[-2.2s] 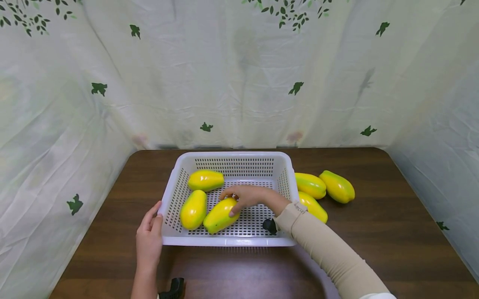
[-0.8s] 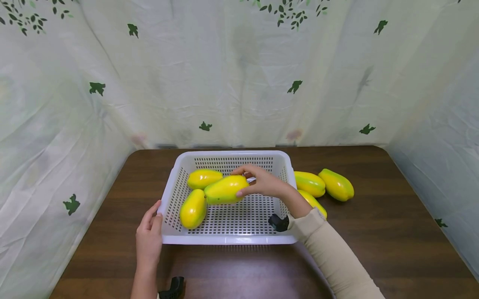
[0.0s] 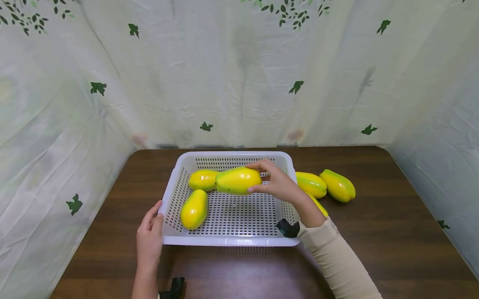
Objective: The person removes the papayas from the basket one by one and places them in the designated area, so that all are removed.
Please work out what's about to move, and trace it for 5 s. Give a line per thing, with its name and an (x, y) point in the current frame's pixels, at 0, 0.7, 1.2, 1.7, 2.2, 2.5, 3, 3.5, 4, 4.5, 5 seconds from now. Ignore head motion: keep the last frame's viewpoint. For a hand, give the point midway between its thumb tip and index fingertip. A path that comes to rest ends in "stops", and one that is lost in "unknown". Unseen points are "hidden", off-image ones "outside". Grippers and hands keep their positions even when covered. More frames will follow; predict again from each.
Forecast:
yellow-green papaya: (239, 181) (252, 173) (270, 173) (288, 177) (312, 186) (324, 194) (339, 204) (343, 211) (341, 212) (338, 210) (341, 208)
right hand: (239, 179) (256, 173) (275, 173) (293, 178) (316, 189) (328, 197) (343, 208) (347, 213) (343, 214) (344, 210) (341, 195)

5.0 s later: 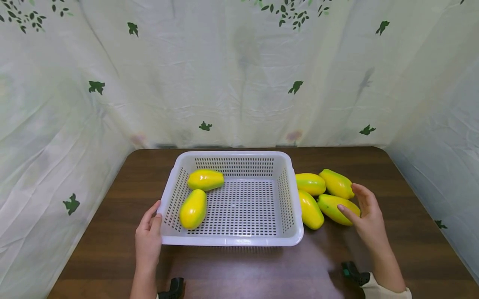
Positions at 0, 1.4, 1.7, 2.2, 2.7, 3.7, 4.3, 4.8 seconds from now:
right hand: (340, 195) (284, 163) (257, 160) (226, 160) (215, 169) (208, 178) stops

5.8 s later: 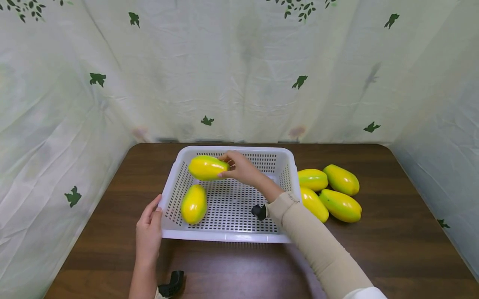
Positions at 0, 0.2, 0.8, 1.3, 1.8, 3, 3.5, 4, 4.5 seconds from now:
yellow-green papaya: (208, 168) (209, 165) (216, 162) (225, 159) (241, 160) (292, 159) (316, 167) (339, 175) (359, 183)
right hand: (211, 169) (211, 167) (220, 163) (230, 162) (245, 162) (299, 164) (322, 173) (344, 181) (365, 189)

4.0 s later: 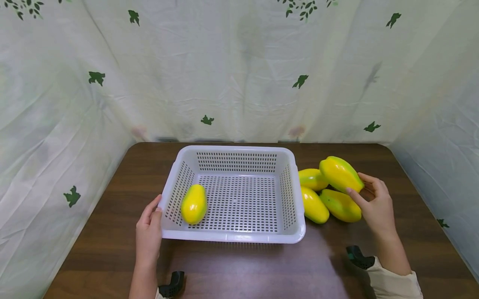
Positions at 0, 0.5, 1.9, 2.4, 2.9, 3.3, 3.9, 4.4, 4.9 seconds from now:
yellow-green papaya: (341, 175) (360, 183) (369, 208) stops
right hand: (345, 181) (366, 189) (374, 215) (376, 214) (375, 206) (368, 196) (341, 179) (311, 165) (279, 156)

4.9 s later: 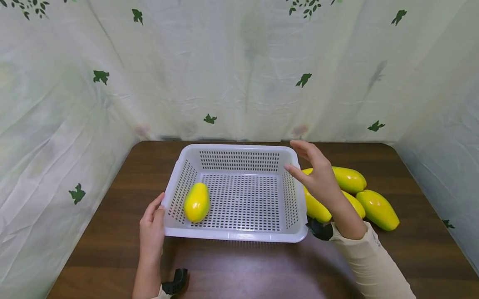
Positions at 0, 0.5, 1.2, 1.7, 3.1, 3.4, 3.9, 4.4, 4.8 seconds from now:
yellow-green papaya: (197, 203) (197, 203) (197, 203) (197, 203) (196, 205) (198, 206) (206, 198) (213, 186) (222, 177)
right hand: (281, 155) (246, 154) (213, 168) (201, 181) (191, 201) (194, 202) (197, 195) (205, 184) (215, 175)

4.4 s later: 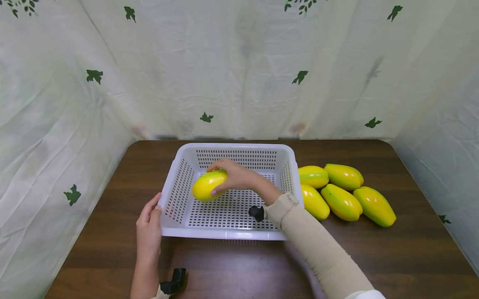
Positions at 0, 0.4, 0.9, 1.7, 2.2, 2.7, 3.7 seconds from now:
yellow-green papaya: (210, 185) (219, 176) (238, 169) (274, 164) (301, 170) (319, 184) (326, 226)
right hand: (202, 183) (211, 175) (230, 166) (268, 161) (296, 167) (314, 182) (320, 225)

